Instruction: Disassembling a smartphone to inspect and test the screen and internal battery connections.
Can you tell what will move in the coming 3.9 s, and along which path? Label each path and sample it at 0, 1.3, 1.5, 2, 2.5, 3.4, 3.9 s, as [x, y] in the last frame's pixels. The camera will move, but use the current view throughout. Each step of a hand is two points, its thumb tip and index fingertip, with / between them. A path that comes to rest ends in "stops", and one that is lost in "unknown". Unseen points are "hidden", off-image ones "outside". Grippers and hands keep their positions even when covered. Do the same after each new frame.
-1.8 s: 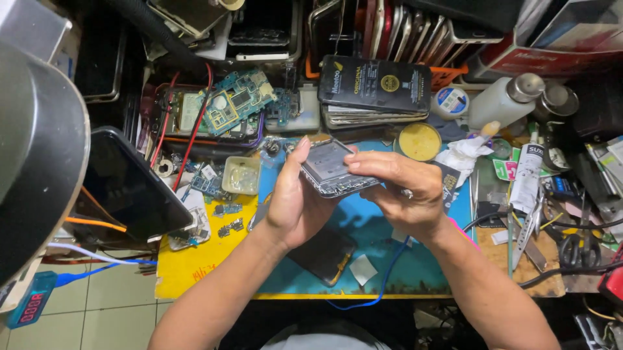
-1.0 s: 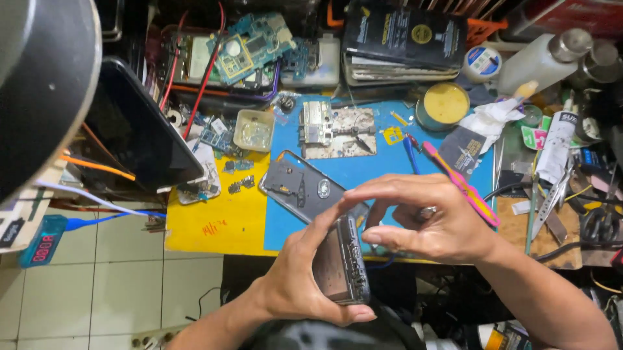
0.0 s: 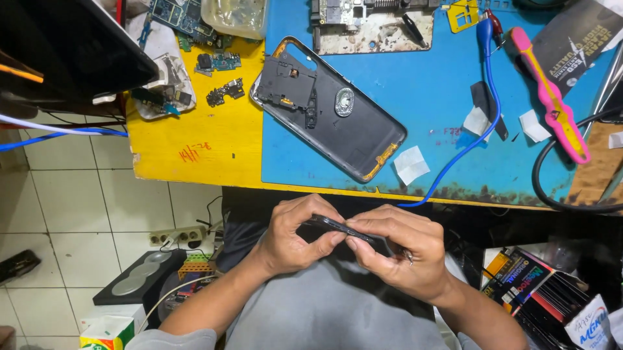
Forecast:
black smartphone without back cover: [343, 231] [334, 229] [333, 226] [344, 233] [349, 239] [352, 251] [316, 193]
small white wipe: [411, 165] [411, 165] [411, 165] [411, 165] [411, 165] [417, 167] outside
precision screwdriver: [410, 257] [383, 265] [385, 262] [376, 256] [395, 274] [468, 123] [468, 123]
left hand: [343, 234]/[339, 223] [335, 236]/[340, 214] [337, 234]/[340, 215] [346, 231]/[336, 222] [352, 235]/[339, 234] [371, 244]/[351, 247] [322, 207]/[330, 202]
right hand: [346, 237]/[351, 226] [335, 238]/[340, 226] [335, 234]/[339, 223] [358, 233]/[357, 231] [382, 242]/[376, 240] [427, 180]/[432, 178] outside

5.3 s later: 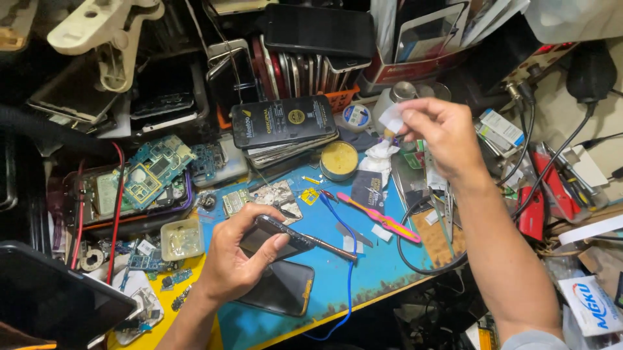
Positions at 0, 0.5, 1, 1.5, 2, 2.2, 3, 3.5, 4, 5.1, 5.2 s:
black smartphone without back cover: [275, 238] [283, 242] [283, 242] [286, 236] [280, 241] [280, 238] [280, 237] [281, 239] [283, 239] [305, 243] [307, 243]
small white wipe: [392, 118] [323, 209] [305, 240] [307, 231] [303, 235] [304, 232] [305, 229] [305, 230] [307, 231] [324, 239] [327, 240]
metal tweezers: hidden hidden hidden hidden [427, 176] [440, 161] [308, 241] [306, 239] [308, 237] [324, 246] [326, 247]
left hand: [284, 237]/[283, 224] [293, 242]/[290, 229] [299, 252]/[291, 232] [298, 233]/[288, 233] [290, 238]/[284, 235] [291, 236]/[283, 232] [292, 234]/[285, 232] [287, 231]/[290, 224] [291, 238]/[291, 224] [315, 236]/[305, 227] [316, 237]/[305, 228]
right hand: [403, 117]/[395, 108] [331, 215]/[326, 209] [311, 243]/[308, 234] [391, 193]/[393, 187] [417, 190]/[419, 167] [428, 171]/[430, 166] [326, 233]/[313, 236] [331, 226]/[313, 234] [328, 230]/[317, 233] [337, 236]/[328, 238] [340, 237]/[331, 240]

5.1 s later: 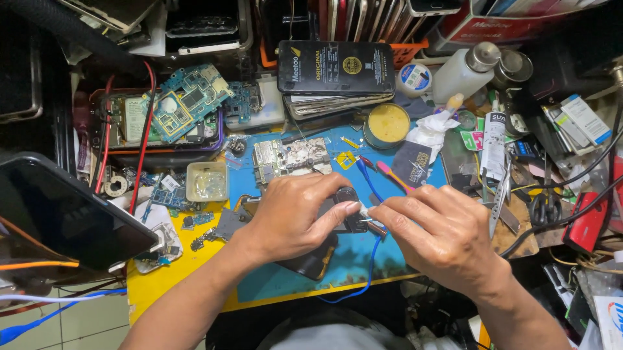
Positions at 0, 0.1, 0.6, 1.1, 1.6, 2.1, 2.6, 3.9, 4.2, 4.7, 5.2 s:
right hand: [386, 210]/[372, 211] [388, 212]/[374, 213] [388, 212]/[372, 211] [388, 215]/[375, 216] [389, 214]/[376, 215] [396, 219]/[381, 219] [389, 212]/[376, 215] [391, 214]/[378, 216] [383, 216]/[377, 216] [384, 215]/[373, 216] [389, 214]/[373, 218]

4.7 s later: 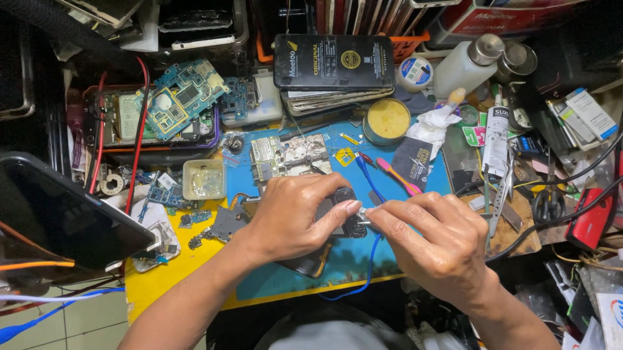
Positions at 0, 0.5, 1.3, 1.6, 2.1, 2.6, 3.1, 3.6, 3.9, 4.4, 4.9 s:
metal tweezers: [365, 222] [365, 225] [368, 225] [369, 226] [366, 225] [365, 228] [368, 228] [377, 220] [389, 213] [377, 217] [370, 223]
left hand: [355, 204]/[343, 198] [355, 206]/[341, 199] [358, 209]/[343, 201] [355, 205]/[340, 200] [355, 207]/[340, 201] [356, 208]/[342, 200] [359, 211]/[343, 202] [358, 210]/[344, 203] [354, 205]/[347, 202] [351, 220]/[345, 200] [353, 218]/[343, 203]
right hand: [383, 214]/[372, 214] [387, 213]/[371, 217] [390, 216]/[373, 216] [393, 215]/[376, 219] [390, 216]/[374, 218] [391, 216]/[371, 220] [391, 217]/[376, 219] [377, 224]/[373, 219] [385, 218]/[384, 210] [367, 220]/[370, 213] [381, 224]/[377, 218]

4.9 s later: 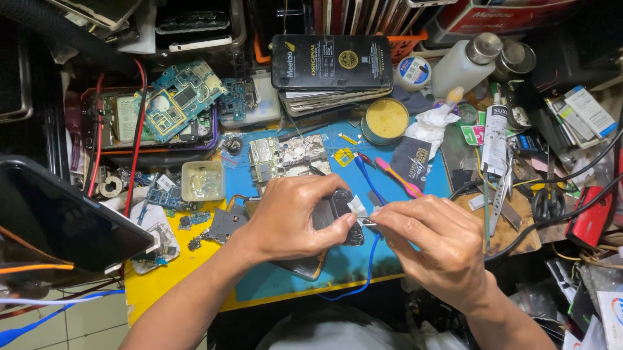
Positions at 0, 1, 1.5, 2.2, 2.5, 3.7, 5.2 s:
left hand: [351, 218]/[341, 203] [357, 205]/[342, 205] [353, 201]/[342, 205] stops
right hand: [379, 224]/[375, 218] [387, 218]/[372, 220] [386, 224]/[370, 224] [386, 227]/[368, 225] [389, 232]/[375, 228] [387, 226]/[371, 228] [385, 226]/[373, 228]

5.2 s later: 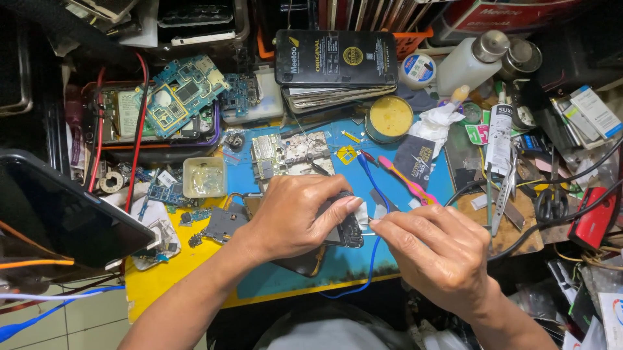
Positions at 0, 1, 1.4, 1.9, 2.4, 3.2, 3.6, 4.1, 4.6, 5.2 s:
black smartphone without back cover: [344, 224] [344, 223] [342, 219] [337, 214] [338, 214] [341, 215] [334, 212] [319, 215] [324, 213] [327, 211]
small white wipe: [361, 215] [362, 215] [375, 204] [360, 207] [363, 207] [366, 211] [363, 212] [358, 213] [353, 214] [355, 205]
metal tweezers: [370, 230] [384, 224] [397, 224] [412, 224] [381, 229] [373, 225] [400, 209] [352, 232] [418, 227] [407, 221]
left hand: [356, 202]/[340, 203] [356, 202]/[341, 205] [354, 202]/[349, 202] [354, 219]/[350, 194] [353, 223]/[343, 200] [356, 203]/[345, 197] [345, 197]/[338, 195] [330, 199]/[331, 201] [333, 205]/[333, 199] [341, 208]/[335, 196]
right hand: [390, 224]/[378, 226] [371, 231]/[370, 197] [378, 204]/[378, 204] [369, 215]/[370, 199] [387, 232]/[387, 218] [388, 223]/[386, 223] [395, 213]/[394, 202] [354, 233]/[355, 229] [368, 215]/[380, 202] [393, 226]/[396, 213]

